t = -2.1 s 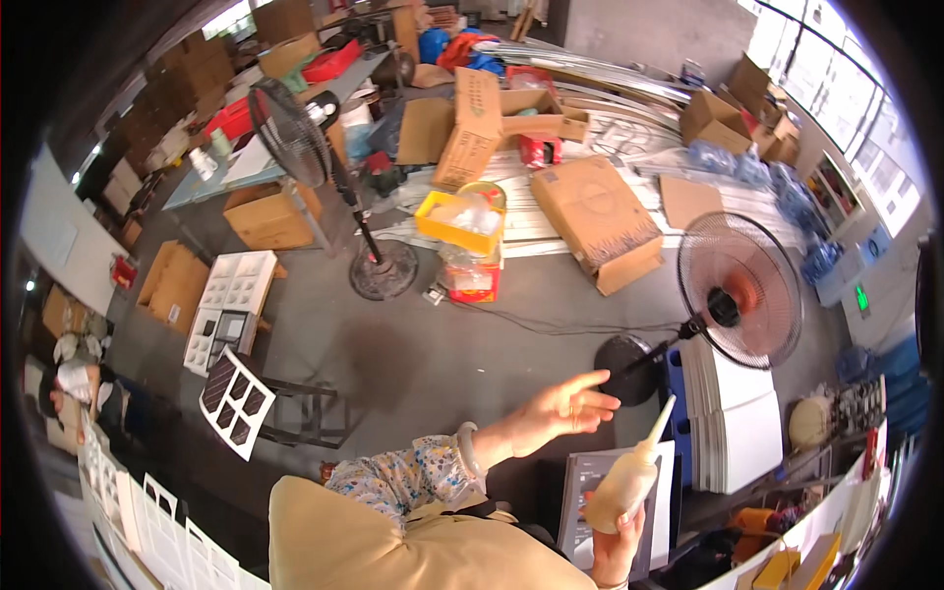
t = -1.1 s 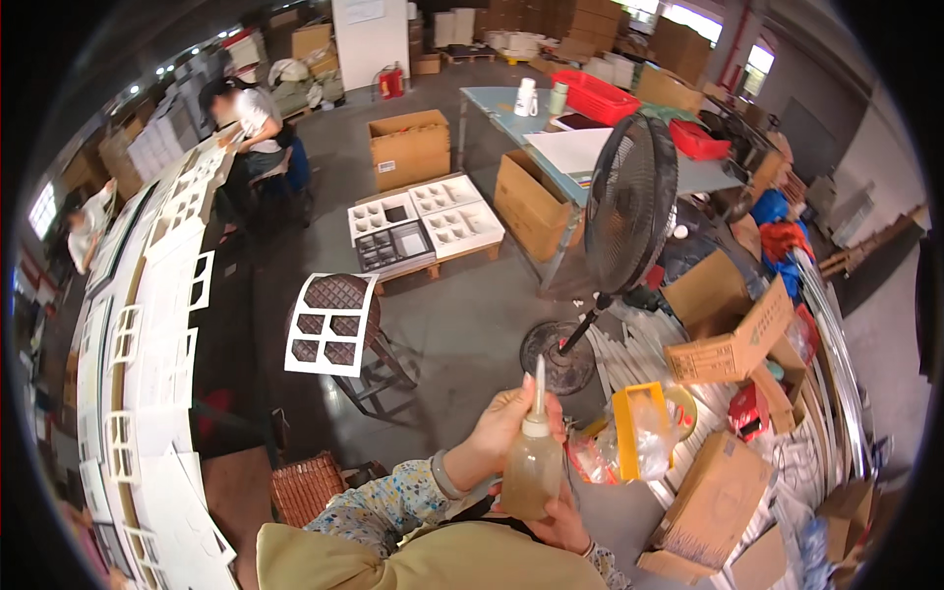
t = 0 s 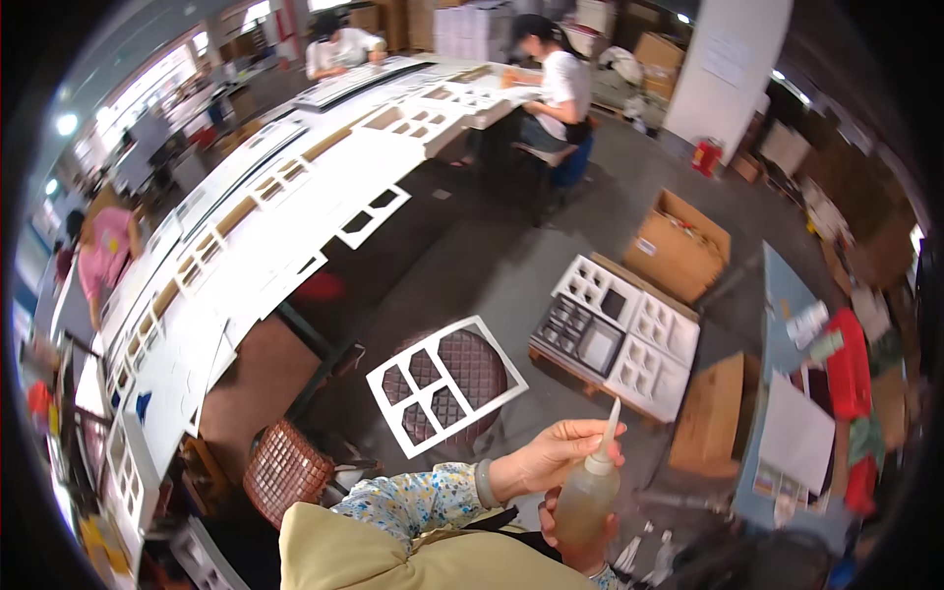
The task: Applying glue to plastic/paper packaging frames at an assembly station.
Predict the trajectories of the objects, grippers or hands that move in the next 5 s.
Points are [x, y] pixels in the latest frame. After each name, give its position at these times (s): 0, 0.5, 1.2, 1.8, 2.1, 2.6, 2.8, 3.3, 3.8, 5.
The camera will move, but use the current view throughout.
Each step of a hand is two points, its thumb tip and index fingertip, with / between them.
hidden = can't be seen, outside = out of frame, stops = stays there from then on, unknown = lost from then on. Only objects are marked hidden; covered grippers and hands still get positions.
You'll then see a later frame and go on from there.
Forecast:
translucent glue squeeze bottle: [587, 501] [647, 350] [615, 226] [443, 183] [400, 209] [382, 232] [341, 261] hidden hidden [348, 232]
left hand: [592, 435]/[620, 427] [605, 287]/[632, 300] [586, 177]/[606, 184] [413, 174]/[424, 176] [369, 212]/[377, 212] [353, 246]/[360, 245] [328, 266]/[333, 265] [309, 306]/[311, 304] [310, 305]/[315, 304] [328, 243]/[332, 242]
right hand: [621, 514]/[560, 494] [672, 351]/[624, 365] [638, 231]/[602, 244] [469, 161]/[466, 164] [390, 160]/[388, 163] [275, 222]/[273, 223] [241, 259]/[239, 255] [224, 264]/[219, 260] [192, 235]/[190, 232] [392, 188]/[379, 178]

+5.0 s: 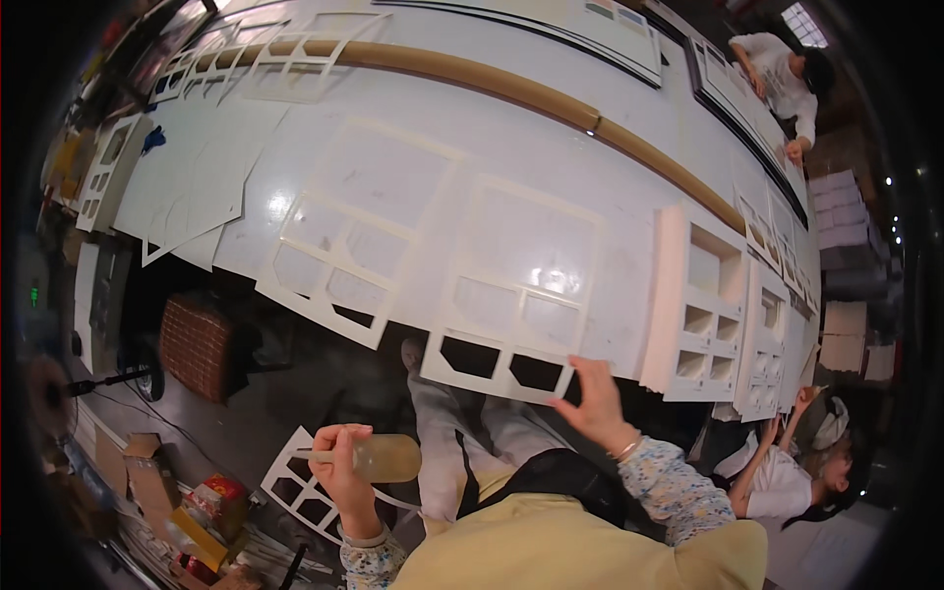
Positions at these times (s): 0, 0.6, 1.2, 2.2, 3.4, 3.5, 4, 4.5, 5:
translucent glue squeeze bottle: [378, 459] [389, 514] [348, 452] [360, 380] [351, 462] [365, 443] [415, 368] [438, 366] [408, 478]
white cut-out packaging frame: [516, 291] [519, 300] [536, 77] [430, 63] stops
white cut-out packaging frame: [361, 230] [361, 230] [361, 230] [361, 230] [492, 181] [565, 155] [599, 55] [566, 89] [562, 113]
left hand: [343, 432]/[352, 432] [379, 484]/[379, 482] [331, 414]/[334, 417] [352, 342]/[348, 349] [347, 428]/[344, 429] [362, 406]/[358, 407] [438, 347]/[428, 346] [457, 345]/[447, 345] [417, 464]/[407, 463]
right hand: [554, 399]/[573, 360] [546, 406]/[538, 370] [613, 14]/outside [428, 104]/[427, 86] [634, 125]/[613, 66] [658, 73]/[645, 35] [646, 113]/[653, 82] [587, 163]/[589, 137] [591, 150]/[597, 145]

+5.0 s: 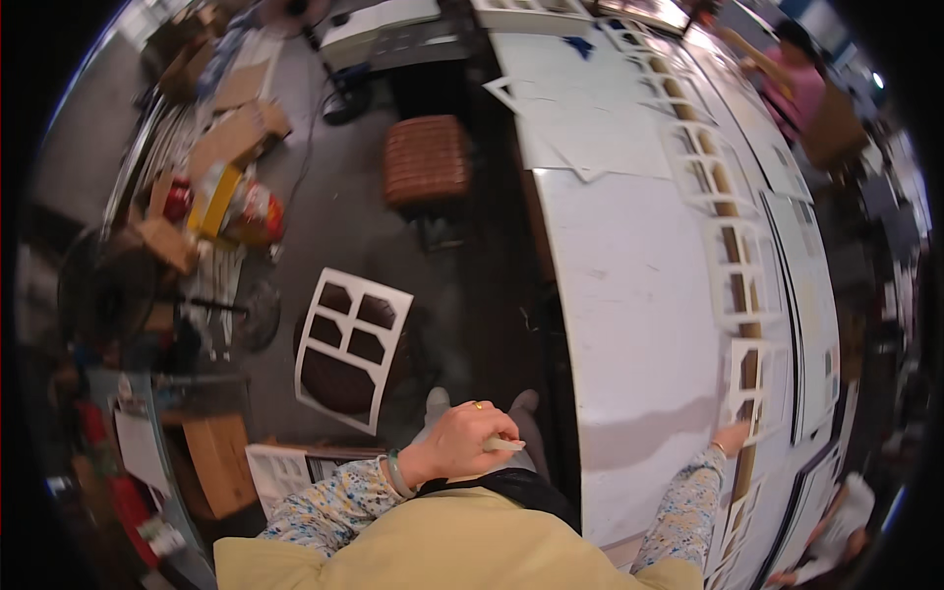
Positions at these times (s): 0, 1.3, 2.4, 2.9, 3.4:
translucent glue squeeze bottle: [494, 444] [344, 486] [326, 463] [312, 473] [356, 412]
white cut-out packaging frame: [352, 350] [344, 351] [355, 381] [234, 363] [545, 317]
left hand: [513, 446]/[508, 438] [360, 475]/[355, 475] [348, 462]/[345, 458] [327, 468]/[323, 465] [378, 424]/[378, 418]
right hand: [735, 421]/[739, 422] [377, 378]/[378, 369] [351, 390]/[352, 385] [260, 357]/[261, 347] [537, 315]/[539, 315]

